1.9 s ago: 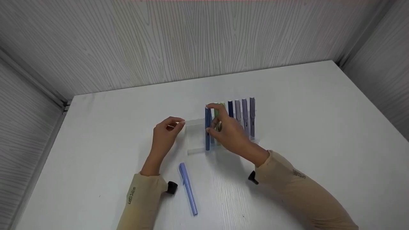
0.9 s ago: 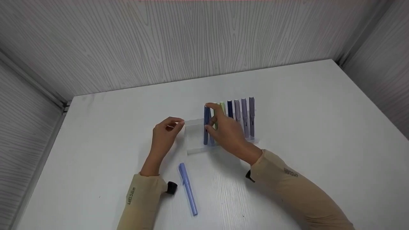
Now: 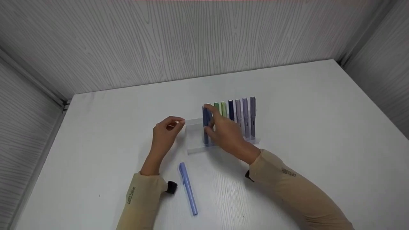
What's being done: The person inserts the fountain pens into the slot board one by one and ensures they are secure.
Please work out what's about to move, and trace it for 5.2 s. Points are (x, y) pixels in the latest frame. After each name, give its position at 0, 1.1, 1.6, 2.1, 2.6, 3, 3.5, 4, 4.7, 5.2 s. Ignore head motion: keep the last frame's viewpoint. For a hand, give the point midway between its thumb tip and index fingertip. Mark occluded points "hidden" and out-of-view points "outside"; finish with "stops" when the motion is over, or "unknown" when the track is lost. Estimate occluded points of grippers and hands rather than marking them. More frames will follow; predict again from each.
light blue fountain pen: (189, 188) (189, 188) (189, 188) (189, 188) (189, 188) (189, 188) (189, 189) (193, 188) (197, 184) (200, 179)
right hand: (202, 113) (205, 116) (197, 134) (187, 155) (181, 164) (180, 168) (179, 170) (183, 171) (185, 167) (187, 163)

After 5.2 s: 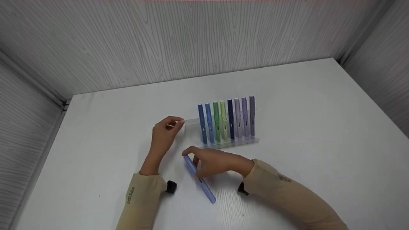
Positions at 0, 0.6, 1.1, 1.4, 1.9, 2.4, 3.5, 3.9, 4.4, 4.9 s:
light blue fountain pen: (199, 179) (199, 162) (200, 145) (202, 136) (201, 128) (199, 125) (197, 128) stops
right hand: (186, 162) (190, 144) (193, 127) (197, 119) (198, 112) (196, 111) (192, 116) (192, 114) (192, 113) (194, 111)

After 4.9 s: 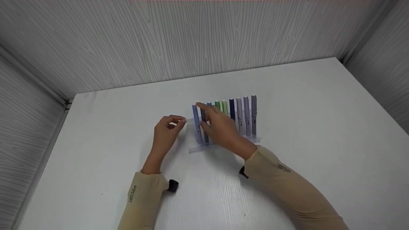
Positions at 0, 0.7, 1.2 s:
right hand: (196, 110) (204, 106) (221, 97)

